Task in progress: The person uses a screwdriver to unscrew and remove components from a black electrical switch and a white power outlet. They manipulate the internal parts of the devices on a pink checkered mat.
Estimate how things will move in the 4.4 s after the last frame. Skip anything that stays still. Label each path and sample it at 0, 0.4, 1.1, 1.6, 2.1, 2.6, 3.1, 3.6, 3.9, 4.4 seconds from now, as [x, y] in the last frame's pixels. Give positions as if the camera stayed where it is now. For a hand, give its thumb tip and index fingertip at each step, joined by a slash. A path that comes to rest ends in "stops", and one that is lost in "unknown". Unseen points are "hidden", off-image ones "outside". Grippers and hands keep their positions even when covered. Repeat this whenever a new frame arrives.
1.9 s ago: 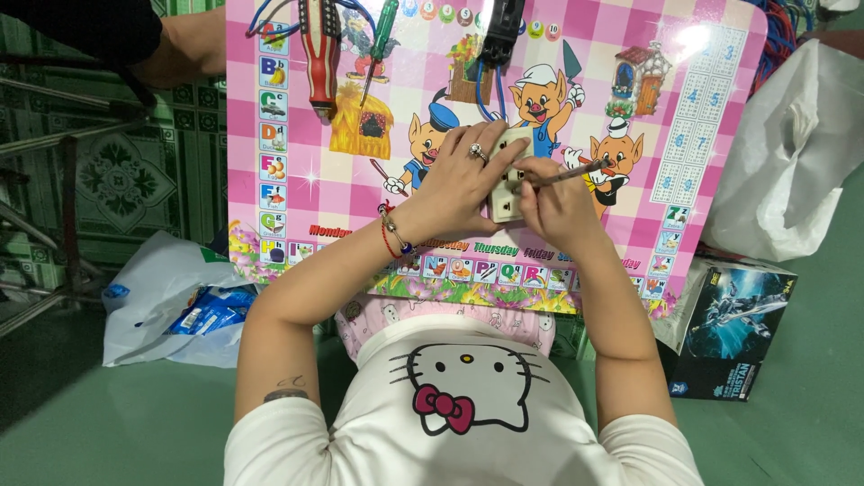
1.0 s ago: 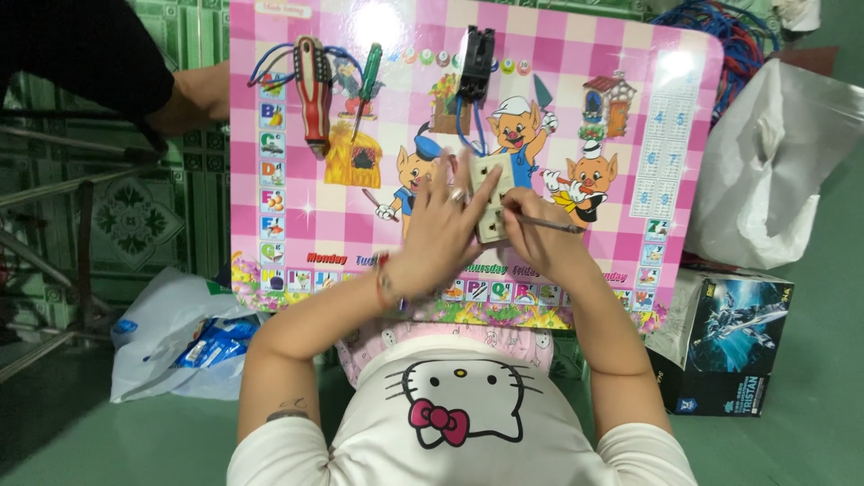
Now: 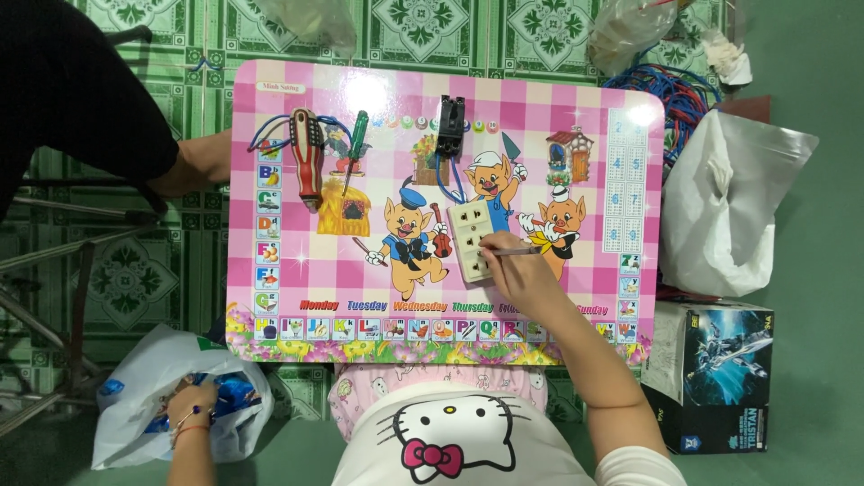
thin pen-like tool: [514, 251] [514, 249] [516, 258] [516, 260] [515, 262] [520, 262] [514, 249] [519, 274] [517, 276] [520, 268]
left hand: [209, 378]/[194, 395] [208, 379]/[185, 382] [223, 373]/[206, 390] [210, 379]/[205, 387] [247, 389]/[241, 385] [246, 387]/[248, 392] [248, 396]/[250, 401] [245, 405]/[241, 416] [240, 397]/[234, 406] [267, 404]/[257, 414]
right hand: [488, 254]/[484, 246] [488, 253]/[486, 253] [488, 258]/[489, 257] [489, 258]/[487, 259] [488, 260]/[486, 260] [489, 262]/[485, 259] [484, 256]/[487, 253] [483, 264]/[489, 264] stops

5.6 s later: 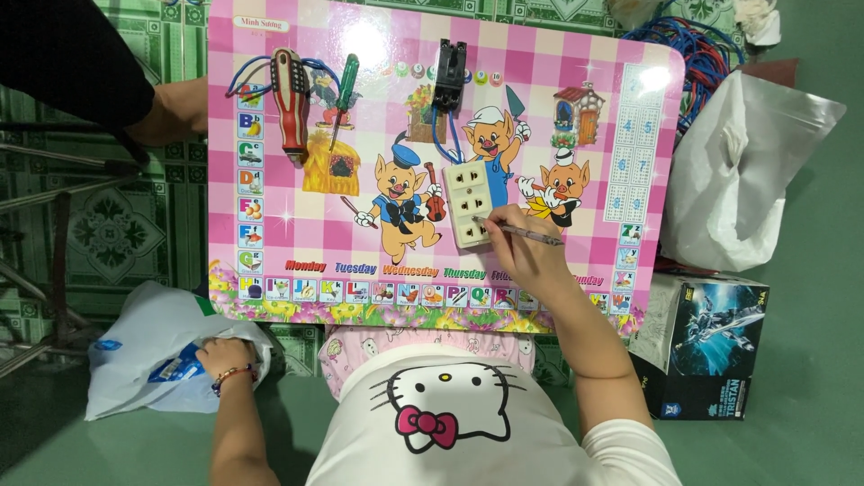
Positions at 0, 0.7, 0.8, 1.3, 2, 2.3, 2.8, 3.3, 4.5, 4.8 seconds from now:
left hand: [235, 343]/[232, 350] [224, 335]/[222, 343] [217, 342]/[218, 341] [232, 358]/[231, 360] [241, 353]/[228, 355] [240, 355]/[227, 355] [224, 351]/[220, 354] [196, 336]/[199, 342] [196, 362]/[191, 372] [194, 350]/[195, 351]

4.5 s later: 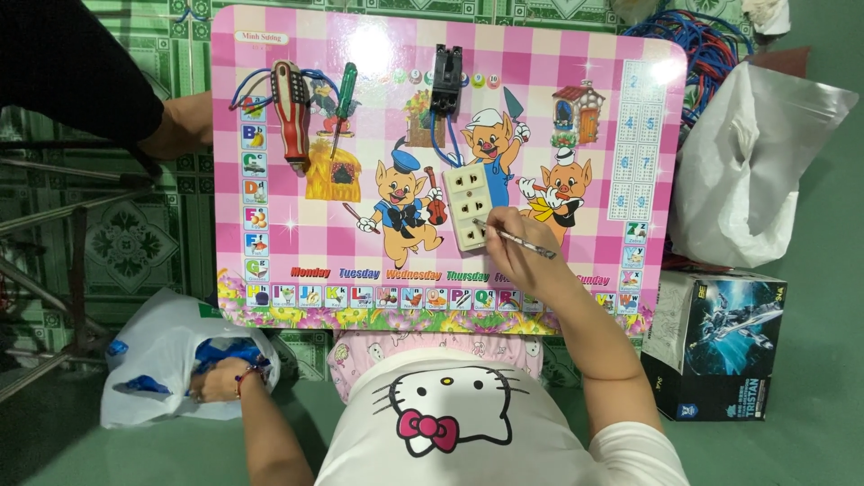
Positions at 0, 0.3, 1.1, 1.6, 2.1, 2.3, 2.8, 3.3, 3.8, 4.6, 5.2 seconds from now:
thin pen-like tool: [518, 240] [522, 239] [521, 233] [524, 231] [522, 230] [522, 230] [521, 229] [511, 226] [523, 209] [525, 220] [528, 218]
left hand: [211, 368]/[207, 377] [209, 357]/[211, 357] [244, 357]/[239, 361] [244, 358]/[239, 361] [244, 363]/[234, 367] [241, 362]/[236, 364] [228, 363]/[222, 363] [224, 349]/[218, 350] [342, 377]/[341, 384] [473, 260]/[461, 244] [461, 350]/[459, 349]

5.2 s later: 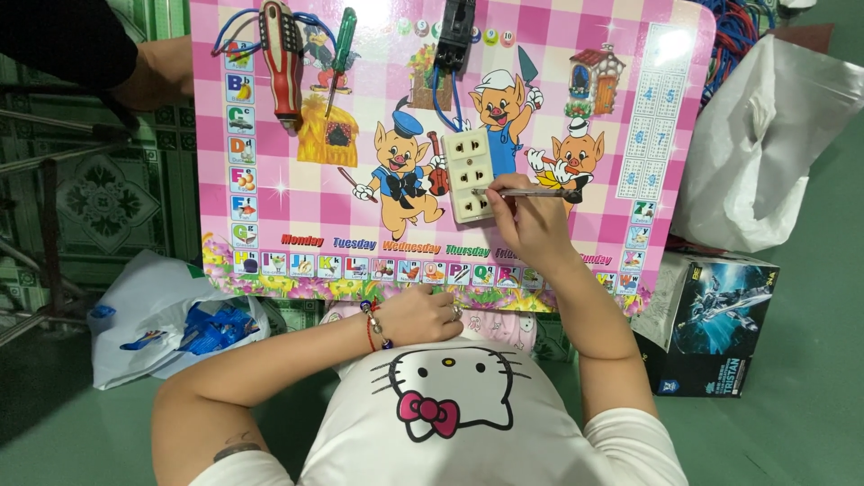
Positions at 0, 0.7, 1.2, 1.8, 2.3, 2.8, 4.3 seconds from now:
thin pen-like tool: [532, 193] [538, 204] [548, 192] [557, 206] [531, 209] [538, 197] [542, 192]
left hand: [453, 324]/[452, 324] [482, 226]/[476, 145] [485, 228]/[483, 145] [484, 228]/[480, 146] [372, 344]/[388, 354] [373, 300]/[370, 295] [381, 328]/[379, 320]
right hand: [492, 193]/[494, 188] [500, 200]/[499, 194] [500, 196]/[511, 192] [512, 199]/[507, 187] [492, 199]/[496, 198] [494, 190]/[496, 189] [494, 191]/[499, 189]

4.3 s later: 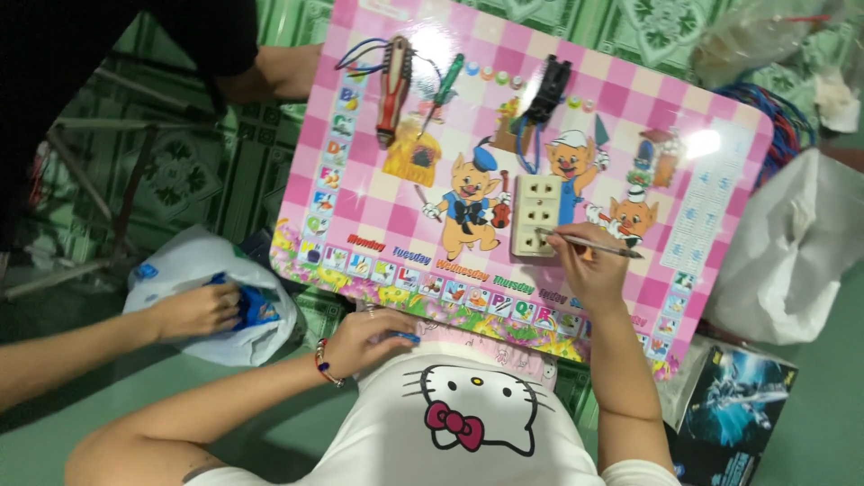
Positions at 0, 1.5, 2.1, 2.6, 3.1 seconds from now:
small blue candy packet: [408, 337] outside hidden hidden hidden
left hand: [413, 341]/[412, 333] outside outside outside outside
right hand: [546, 234]/[550, 234] [562, 245]/[563, 240] [562, 243]/[563, 239] stops

